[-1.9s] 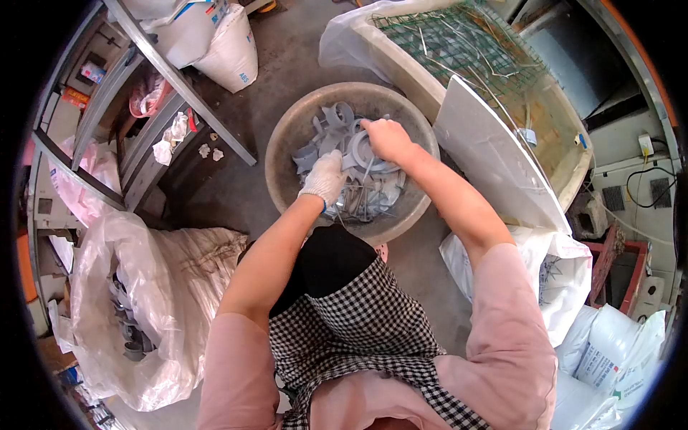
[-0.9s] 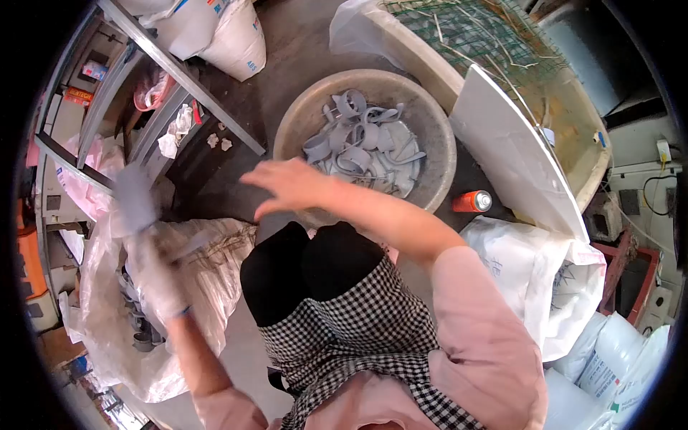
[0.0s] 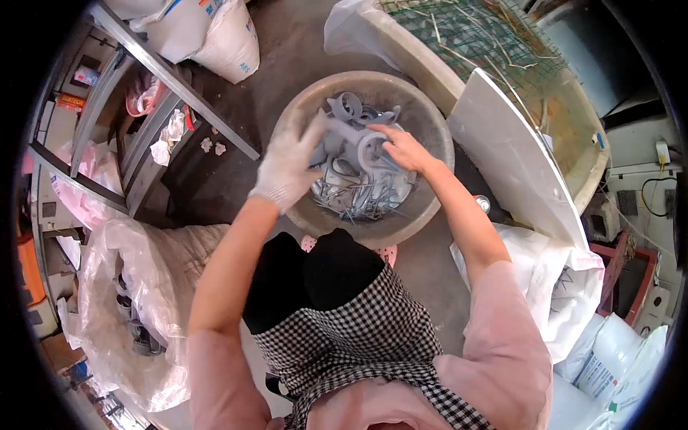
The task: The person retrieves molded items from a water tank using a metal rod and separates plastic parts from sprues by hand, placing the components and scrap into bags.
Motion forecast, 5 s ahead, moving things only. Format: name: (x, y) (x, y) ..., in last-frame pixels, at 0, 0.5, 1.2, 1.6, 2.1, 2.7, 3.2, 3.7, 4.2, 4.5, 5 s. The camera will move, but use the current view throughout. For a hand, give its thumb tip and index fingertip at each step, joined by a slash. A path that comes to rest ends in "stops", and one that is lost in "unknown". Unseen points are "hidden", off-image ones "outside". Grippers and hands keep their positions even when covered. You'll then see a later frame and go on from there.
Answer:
grey plastic ring with handle: (373, 150) (365, 166) (348, 118) (290, 139) (70, 301) hidden hidden hidden hidden hidden hidden
grey plastic ring with handle: hidden hidden hidden hidden hidden (366, 116) (364, 124) (307, 134) (224, 173) (90, 287) hidden
left hand: (316, 163)/(314, 116) (346, 174)/(339, 167) (346, 138)/(352, 144) (299, 148)/(303, 150) (78, 316)/(88, 307) (322, 164)/(294, 138) (358, 172)/(351, 160) (338, 144)/(335, 157) (242, 196)/(237, 154) (93, 293)/(77, 280) (219, 198)/(196, 178)
right hand: (385, 144)/(372, 124) (376, 160)/(372, 143) (346, 170)/(364, 148) (311, 178)/(329, 173) (352, 151)/(364, 133) (387, 126)/(380, 122) (378, 113)/(368, 114) (324, 165)/(332, 143) (266, 215)/(271, 192) (326, 162)/(340, 143) (345, 168)/(352, 146)

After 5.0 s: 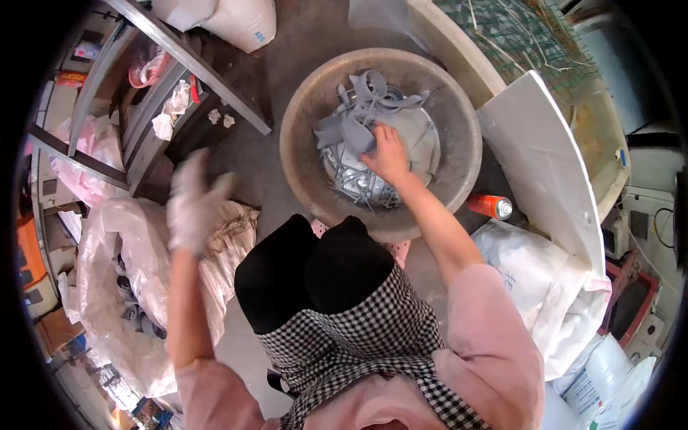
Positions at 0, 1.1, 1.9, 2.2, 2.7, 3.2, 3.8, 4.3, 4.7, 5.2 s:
grey plastic ring with handle: (358, 133) (339, 125) (378, 139) (390, 151) (380, 144) (197, 194) hidden hidden hidden hidden
grey plastic ring with handle: hidden hidden hidden hidden hidden hidden (368, 116) (400, 129) (386, 140) (379, 143)
left hand: (222, 185)/(196, 161) (328, 151)/(322, 101) (371, 184)/(366, 147) (383, 194)/(391, 158) (392, 184)/(375, 148) (213, 221)/(193, 197) (129, 253)/(111, 246) (370, 174)/(394, 149) (377, 177)/(384, 155) (393, 184)/(381, 149)
right hand: (365, 154)/(374, 130) (349, 152)/(349, 130) (409, 112)/(424, 107) (419, 114)/(431, 121) (412, 108)/(427, 111) (349, 133)/(358, 103) (377, 117)/(376, 112) (406, 104)/(392, 101) (394, 115)/(382, 111) (427, 124)/(425, 119)

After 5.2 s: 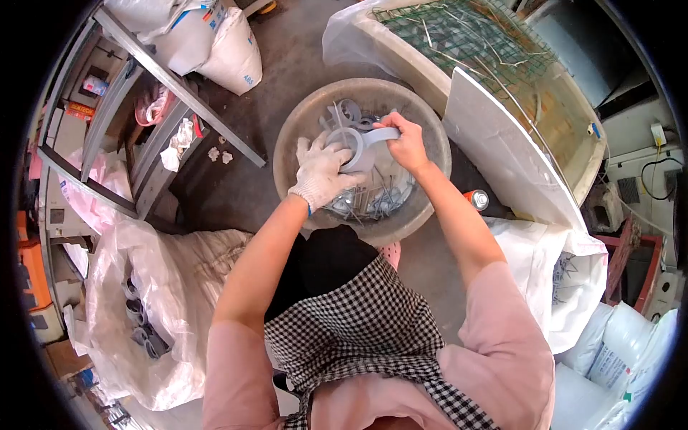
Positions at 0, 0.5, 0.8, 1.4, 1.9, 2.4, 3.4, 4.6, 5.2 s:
grey plastic ring with handle: (349, 149) (357, 157) (367, 160) (320, 151) (274, 162) (303, 147) (111, 289) hidden hidden
grey plastic ring with handle: (315, 157) (315, 157) (315, 157) (315, 157) (315, 157) (315, 157) (315, 157) (361, 148) (355, 170)
left hand: (363, 178)/(351, 154) (360, 182)/(351, 159) (371, 193)/(361, 165) (318, 187)/(298, 162) (284, 186)/(272, 169) (317, 172)/(301, 149) (123, 287)/(117, 286) (350, 143)/(339, 129) (364, 196)/(351, 172)
right hand: (387, 130)/(384, 126) (376, 133)/(379, 131) (373, 133)/(379, 130) (342, 132)/(348, 121) (321, 170)/(325, 155) (318, 150)/(310, 142) (344, 174)/(341, 155) (391, 128)/(386, 122) (375, 143)/(368, 134)

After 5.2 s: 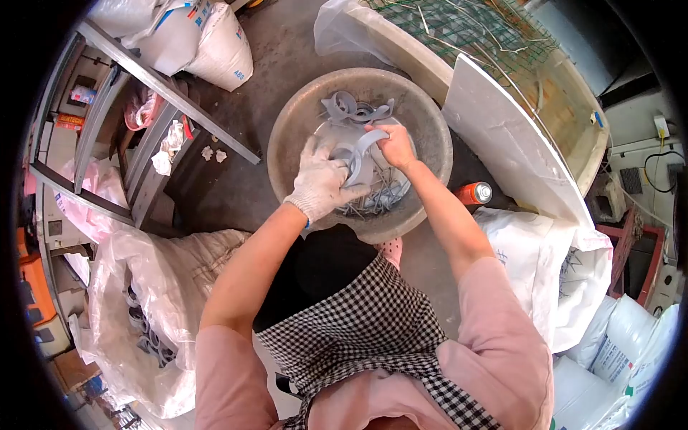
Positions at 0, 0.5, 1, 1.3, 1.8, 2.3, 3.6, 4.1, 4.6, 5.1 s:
grey plastic ring with handle: (353, 164) (349, 156) (180, 231) (94, 334) hidden hidden hidden hidden hidden hidden
grey plastic ring with handle: (340, 105) (340, 105) (340, 105) (335, 108) (336, 133) (302, 137) (355, 150) (344, 141) (283, 131) (102, 350)
left hand: (362, 196)/(347, 170) (362, 181)/(344, 157) (190, 242)/(177, 226) (108, 319)/(102, 334) (322, 128)/(304, 109) (266, 125)/(300, 121) (367, 193)/(356, 153) (356, 183)/(344, 146) (295, 174)/(276, 152) (112, 344)/(113, 356)
right hand: (372, 137)/(364, 128) (368, 126)/(373, 130) (319, 137)/(324, 121) (340, 115)/(347, 109) (340, 103)/(328, 111) (436, 84)/(400, 91) (383, 121)/(381, 123) (370, 111)/(366, 116) (360, 115)/(361, 101) (363, 130)/(364, 128)

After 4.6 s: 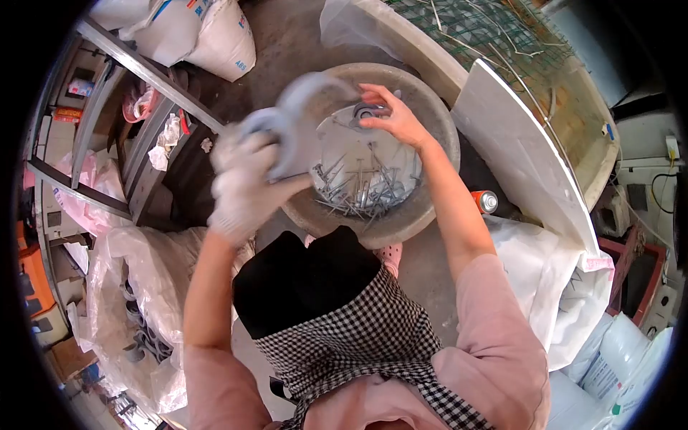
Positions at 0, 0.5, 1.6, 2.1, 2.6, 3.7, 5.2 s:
grey plastic ring with handle: (279, 140) (100, 346) hidden hidden hidden hidden hidden
grey plastic ring with handle: (369, 114) (367, 117) (224, 156) (217, 196) (123, 345) hidden hidden
long metal rod: (561, 126) (561, 126) (561, 126) (561, 126) (561, 126) (561, 126) (660, 314)
left hand: (292, 186)/(271, 162) (110, 342)/(111, 354) (205, 171)/(220, 156) (197, 218)/(210, 204) (119, 352)/(120, 335) (547, 221)/(581, 190) (570, 206)/(575, 187)
right hand: (365, 118)/(367, 102) (368, 128)/(370, 126) (287, 167)/(273, 121) (259, 173)/(239, 160) (264, 220)/(246, 190) (592, 266)/(594, 241) (646, 336)/(648, 334)

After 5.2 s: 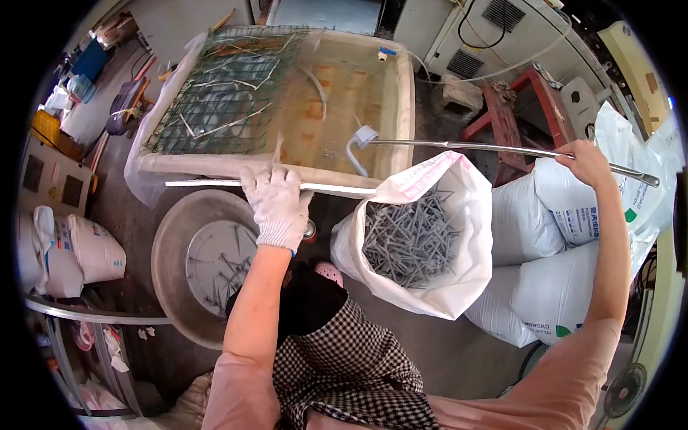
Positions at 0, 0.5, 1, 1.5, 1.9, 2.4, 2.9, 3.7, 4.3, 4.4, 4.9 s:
long metal rod: (505, 149) (488, 131) (432, 136) (369, 120) (342, 121) (455, 103) (426, 96) (365, 104) (360, 103) (371, 105) (332, 116)
grey molded plastic part with sprue: (363, 139) (351, 130) (318, 127) hidden hidden hidden hidden hidden hidden hidden hidden
grey molded plastic part with sprue: hidden hidden (347, 59) (347, 59) (347, 59) (347, 59) (341, 60) (292, 95) hidden hidden hidden
right hand: (560, 160)/(562, 155) (518, 137)/(521, 133) (453, 138)/(456, 137) (381, 122)/(385, 121) (345, 122)/(347, 120) (473, 109)/(475, 107) (435, 101)/(442, 103) (363, 105)/(367, 105) (364, 105)/(366, 104) (387, 107)/(388, 104) (339, 118)/(342, 115)

